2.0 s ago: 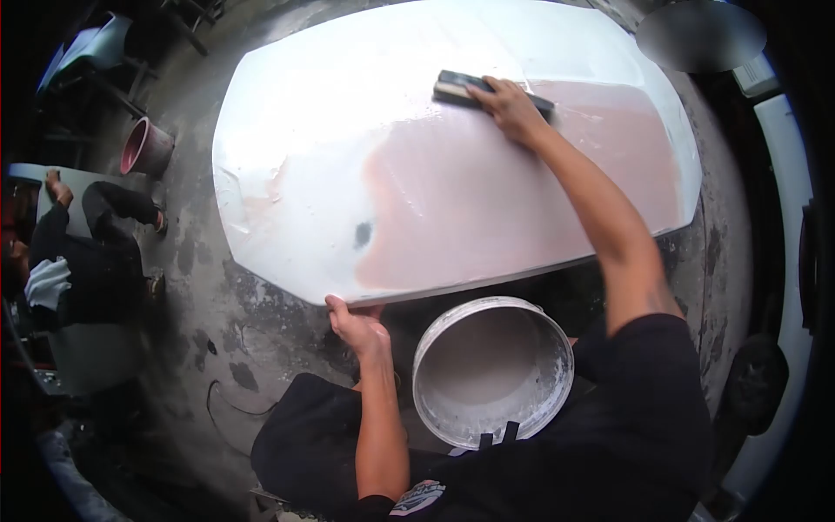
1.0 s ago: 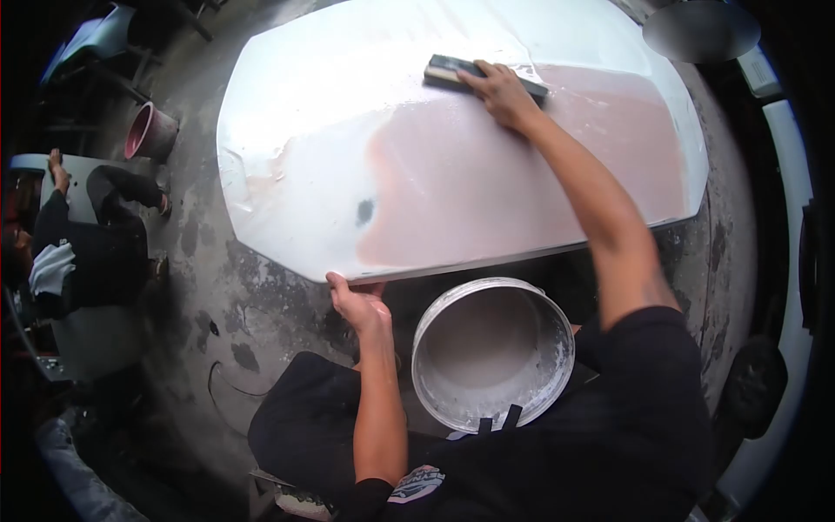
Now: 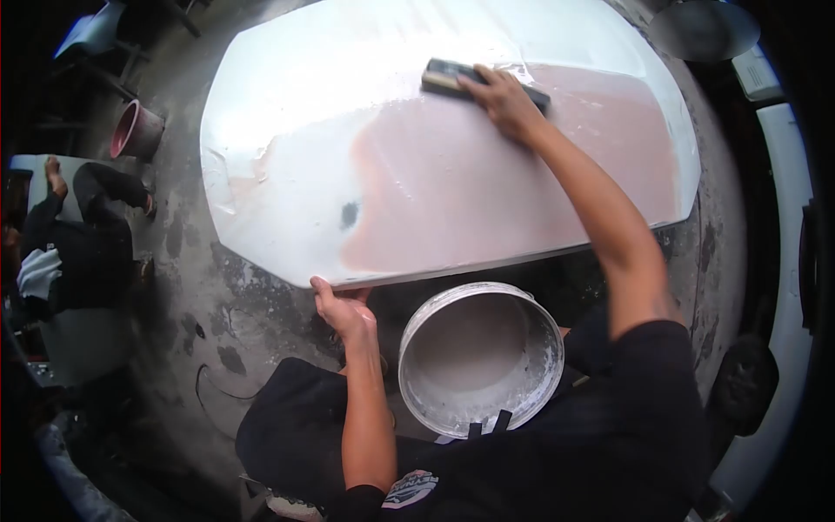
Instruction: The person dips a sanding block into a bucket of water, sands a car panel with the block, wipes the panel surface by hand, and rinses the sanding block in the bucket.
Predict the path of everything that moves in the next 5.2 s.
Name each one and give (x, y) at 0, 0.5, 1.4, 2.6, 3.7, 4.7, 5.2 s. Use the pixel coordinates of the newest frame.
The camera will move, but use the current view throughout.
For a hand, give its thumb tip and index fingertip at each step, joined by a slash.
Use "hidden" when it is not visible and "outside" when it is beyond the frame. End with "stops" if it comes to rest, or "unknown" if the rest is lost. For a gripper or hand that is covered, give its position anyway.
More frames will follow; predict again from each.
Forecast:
long dark sanding block: (487, 87) (496, 90) (515, 192) (464, 141) (476, 234) (516, 192) (517, 173)
right hand: (484, 100)/(457, 78) (496, 102)/(473, 81) (526, 202)/(499, 191) (467, 156)/(433, 138) (478, 239)/(442, 229) (527, 201)/(497, 195) (522, 185)/(497, 169)

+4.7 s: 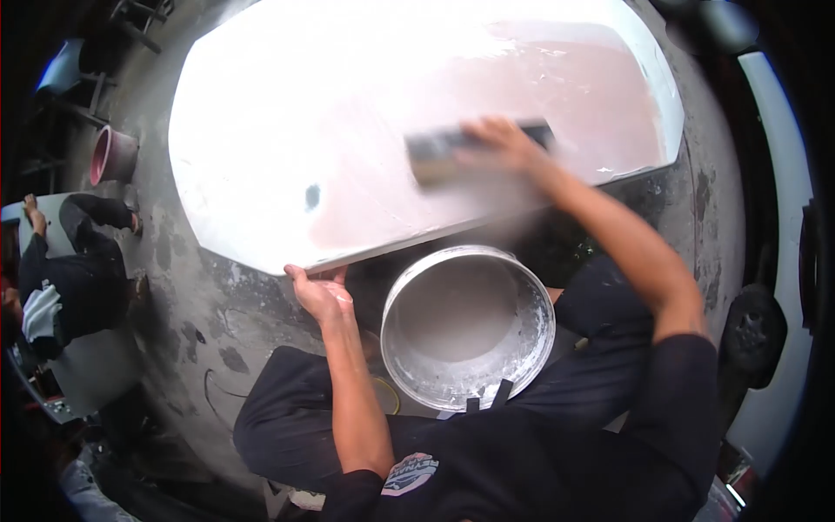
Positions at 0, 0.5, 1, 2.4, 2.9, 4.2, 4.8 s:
long dark sanding block: (478, 149) (477, 129) (471, 114) (397, 149) (362, 106) (476, 61) (723, 179)
left hand: (285, 267)/(298, 250) (284, 266)/(298, 248) (285, 264)/(296, 249) (285, 267)/(301, 249) (283, 267)/(300, 251) (326, 273)/(340, 291) (491, 151)/(452, 116)
right hand: (492, 157)/(456, 154) (486, 141)/(454, 128) (481, 127)/(448, 119) (409, 159)/(369, 155) (368, 119)/(329, 111) (466, 73)/(437, 55) (724, 195)/(726, 145)

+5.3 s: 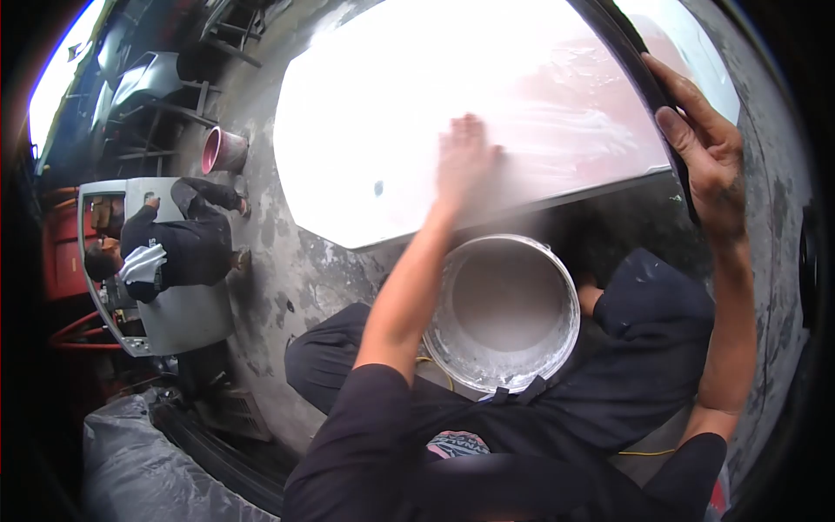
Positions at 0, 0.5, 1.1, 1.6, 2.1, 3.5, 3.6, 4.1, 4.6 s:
long dark sanding block: (652, 94) (603, 65) (632, 57) (622, 70) (627, 70) (627, 87) (627, 87) (633, 85) (660, 86)
left hand: (498, 149)/(472, 118) (511, 119)/(480, 93) (400, 79)/(374, 80) (477, 81)/(450, 65) (425, 177)/(398, 158) (462, 158)/(440, 132) (415, 149)/(390, 134) (510, 88)/(485, 70) (374, 101)/(351, 101)
right hand: (665, 108)/(645, 62) (624, 87)/(605, 47) (662, 89)/(645, 47) (643, 91)/(624, 50) (639, 83)/(620, 42) (635, 100)/(617, 57) (642, 103)/(625, 58) (650, 105)/(634, 65) (669, 113)/(659, 76)

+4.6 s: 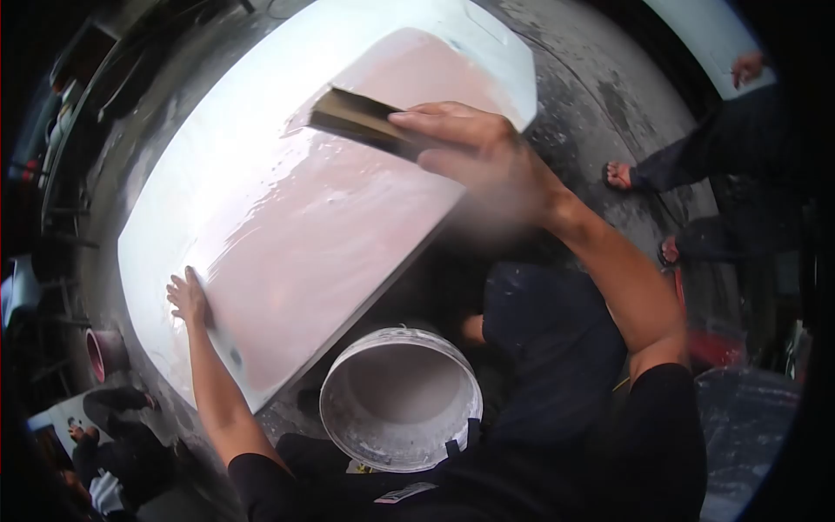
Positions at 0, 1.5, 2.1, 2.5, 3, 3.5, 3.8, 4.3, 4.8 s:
long dark sanding block: (404, 134) (353, 396) (374, 407) (386, 413) (399, 419) (415, 404) (398, 389) (391, 386) (396, 382)
left hand: (192, 265)/(175, 272) (304, 425)/(309, 426) (403, 388)/(400, 384) (410, 395)/(407, 389) (395, 419)/(384, 412) (412, 413)/(408, 409) stops
right hand: (427, 159)/(401, 121) (385, 410)/(361, 386) (410, 349)/(405, 340) (401, 368)/(402, 358) (408, 429)/(383, 413) (420, 411)/(406, 396) (412, 399)/(393, 379) (401, 396)/(380, 377) (402, 394)/(394, 373)

